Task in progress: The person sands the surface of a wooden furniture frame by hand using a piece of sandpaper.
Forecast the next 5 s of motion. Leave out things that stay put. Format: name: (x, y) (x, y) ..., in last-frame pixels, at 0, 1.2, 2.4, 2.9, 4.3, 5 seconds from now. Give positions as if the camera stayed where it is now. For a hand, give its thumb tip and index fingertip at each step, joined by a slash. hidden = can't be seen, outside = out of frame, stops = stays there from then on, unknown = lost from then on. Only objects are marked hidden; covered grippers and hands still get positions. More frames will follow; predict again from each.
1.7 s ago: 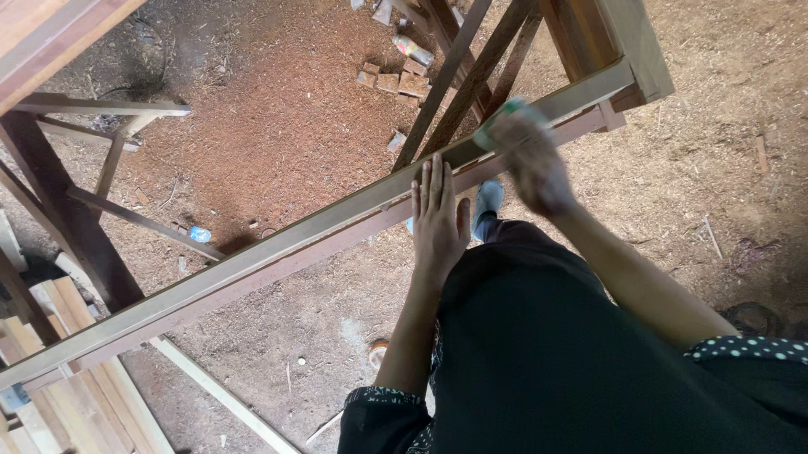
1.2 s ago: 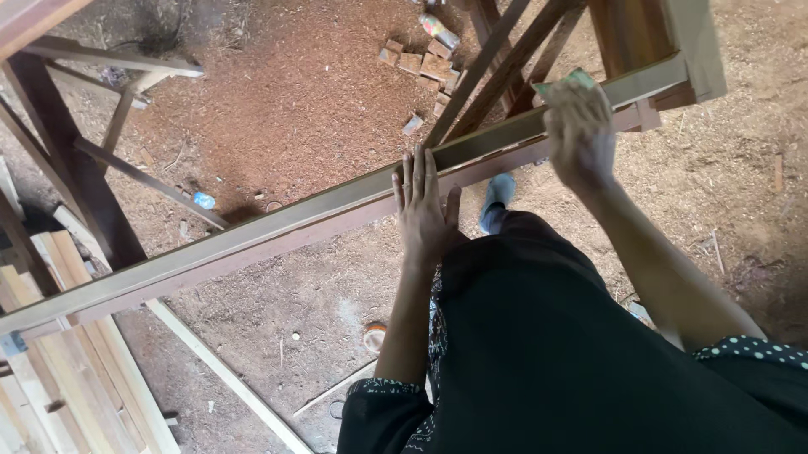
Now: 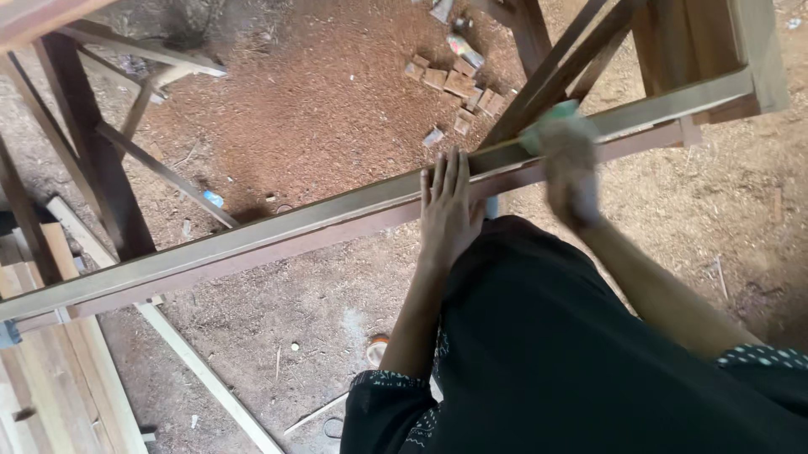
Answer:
green and white sandpaper piece: (557, 129) (467, 165) (513, 151) (489, 155) (417, 170) (372, 181)
left hand: (479, 200)/(458, 154) (446, 222)/(408, 183) (429, 222)/(398, 180) (432, 222)/(399, 177) (378, 240)/(336, 196) (373, 243)/(338, 194)
right hand: (560, 162)/(551, 130) (460, 185)/(449, 170) (487, 180)/(488, 154) (475, 186)/(471, 160) (399, 180)/(400, 186) (363, 206)/(356, 186)

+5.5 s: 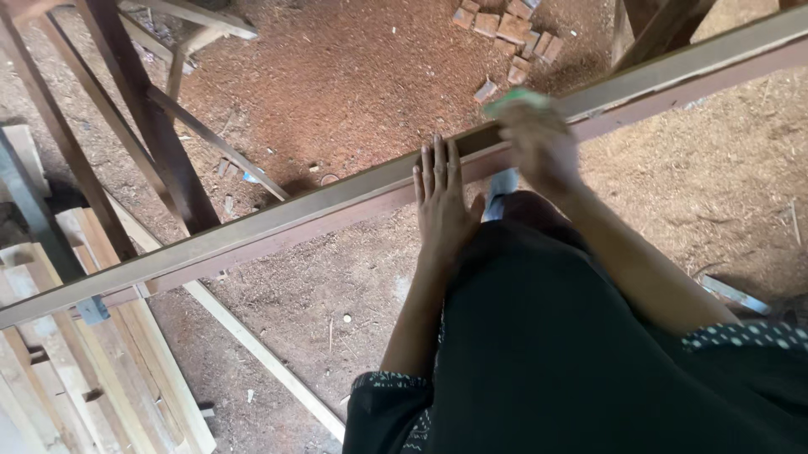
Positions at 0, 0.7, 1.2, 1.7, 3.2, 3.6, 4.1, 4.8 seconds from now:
green and white sandpaper piece: (520, 107) (519, 123) (588, 97) (558, 94) (517, 128) (526, 107) (466, 121) (408, 158)
left hand: (485, 195)/(448, 142) (491, 189)/(451, 141) (488, 183)/(454, 142) (481, 181)/(442, 147) (425, 226)/(399, 174) (405, 216)/(370, 174) (398, 210)/(361, 172) (370, 229)/(336, 186)
right hand: (505, 130)/(498, 113) (511, 162)/(505, 134) (564, 129)/(564, 97) (547, 135)/(544, 99) (499, 149)/(504, 123) (508, 119)/(508, 94) (456, 141)/(447, 124) (407, 173)/(397, 156)

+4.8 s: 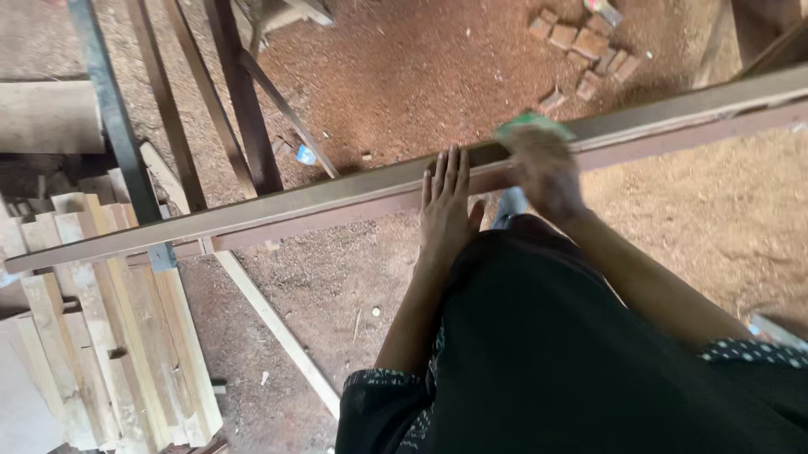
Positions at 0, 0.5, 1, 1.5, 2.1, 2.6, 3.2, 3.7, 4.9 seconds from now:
green and white sandpaper piece: (533, 132) (505, 144) (564, 114) (532, 124) (523, 137) (572, 110) (542, 129) (546, 129) (490, 137)
left hand: (483, 201)/(461, 152) (455, 202)/(423, 154) (460, 212)/(444, 158) (467, 216)/(444, 155) (468, 212)/(446, 160) (471, 209)/(447, 153) (471, 203)/(448, 152) (476, 205)/(448, 156) (476, 202)/(435, 162)
right hand: (529, 148)/(520, 130) (498, 167)/(494, 147) (535, 133)/(524, 113) (529, 138)/(513, 127) (515, 154)/(510, 130) (543, 133)/(537, 105) (531, 154)/(527, 135) (534, 152)/(533, 136) (492, 164)/(473, 148)

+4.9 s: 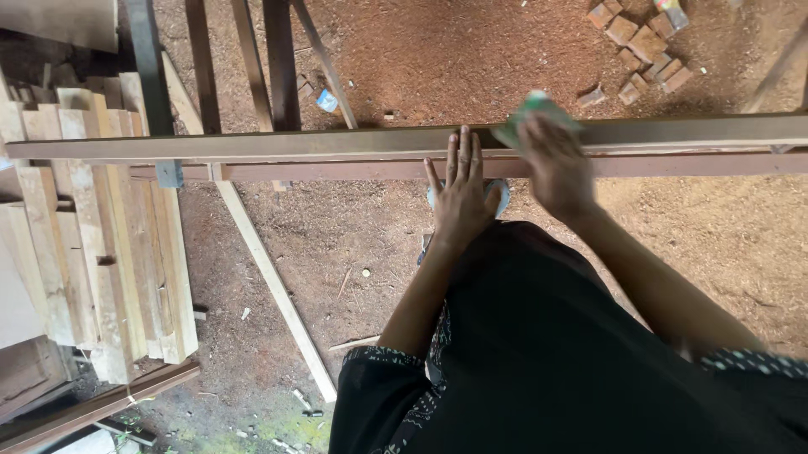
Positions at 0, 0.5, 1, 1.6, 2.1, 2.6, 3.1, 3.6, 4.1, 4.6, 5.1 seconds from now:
green and white sandpaper piece: (535, 121) (657, 120) (631, 111) (543, 128) (562, 123) (550, 122) (492, 124) (536, 116) (518, 128) (447, 124) (448, 117)
left hand: (502, 185)/(472, 135) (506, 181)/(473, 133) (503, 183)/(473, 133) (499, 187)/(483, 130) (498, 188)/(484, 134) (498, 186)/(488, 132) (452, 180)/(430, 125) (421, 185)/(422, 127) (419, 187)/(409, 130) (397, 182)/(376, 132) (347, 186)/(332, 133)
right hand: (529, 150)/(515, 129) (642, 138)/(653, 126) (597, 118)/(602, 95) (535, 140)/(536, 114) (538, 133)/(536, 117) (511, 141)/(514, 110) (485, 140)/(483, 117) (503, 133)/(509, 106) (481, 135)/(494, 106) (423, 151)/(427, 119) (428, 124)/(425, 101)

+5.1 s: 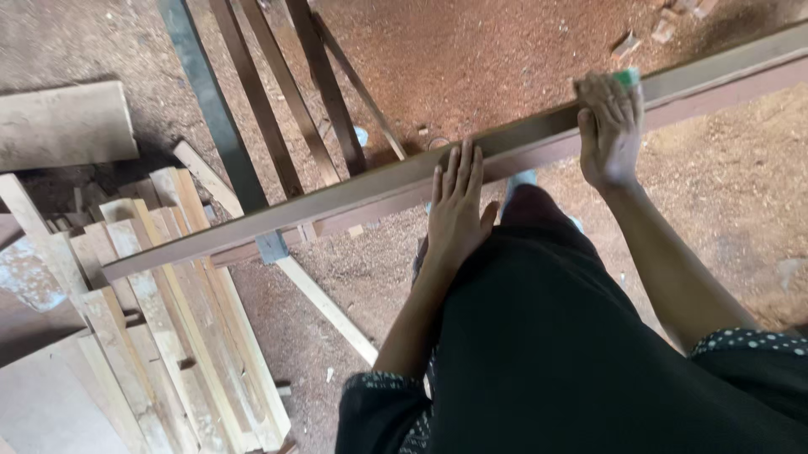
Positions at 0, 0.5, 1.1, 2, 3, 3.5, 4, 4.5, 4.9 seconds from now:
green and white sandpaper piece: (609, 87) (546, 119) (593, 116) (556, 97) (452, 145) (472, 127) (504, 127) (485, 143) (467, 151)
left hand: (497, 203)/(475, 149) (501, 207)/(485, 149) (502, 208)/(481, 158) (488, 205)/(456, 158) (450, 228)/(418, 181) (427, 225)/(395, 180) (442, 223)/(423, 175) (424, 221)/(399, 179) (421, 223)/(397, 181)
right hand: (580, 104)/(571, 81) (526, 146)/(524, 115) (592, 132)/(573, 108) (527, 128)/(522, 101) (444, 174)/(437, 149) (460, 156)/(448, 130) (481, 151)/(478, 125) (477, 161)/(463, 150) (467, 166)/(455, 159)

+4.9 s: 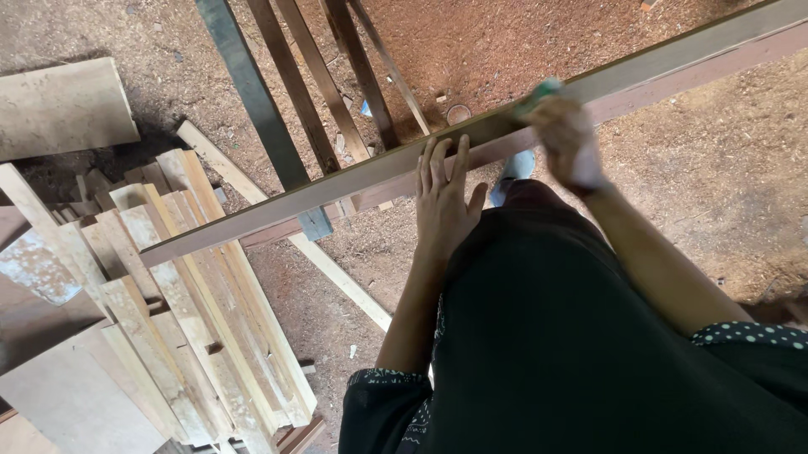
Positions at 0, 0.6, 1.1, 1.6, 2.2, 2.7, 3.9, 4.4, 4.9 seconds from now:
green and white sandpaper piece: (539, 101) (507, 114) (525, 91) (547, 90) (469, 109) (418, 132) (429, 139) (462, 119) (417, 161)
left hand: (486, 183)/(464, 137) (474, 188)/(454, 140) (455, 197)/(430, 147) (461, 191)/(428, 141) (448, 196)/(406, 156) (418, 205)/(368, 171) (378, 213)/(341, 175) (398, 210)/(362, 167) (401, 203)/(366, 162)
right hand: (538, 118)/(525, 112) (507, 139)/(497, 118) (515, 117)/(492, 97) (502, 113)/(494, 92) (458, 132)/(456, 110) (407, 153)/(414, 146) (425, 168)/(415, 140) (441, 153)/(434, 118) (420, 190)/(406, 158)

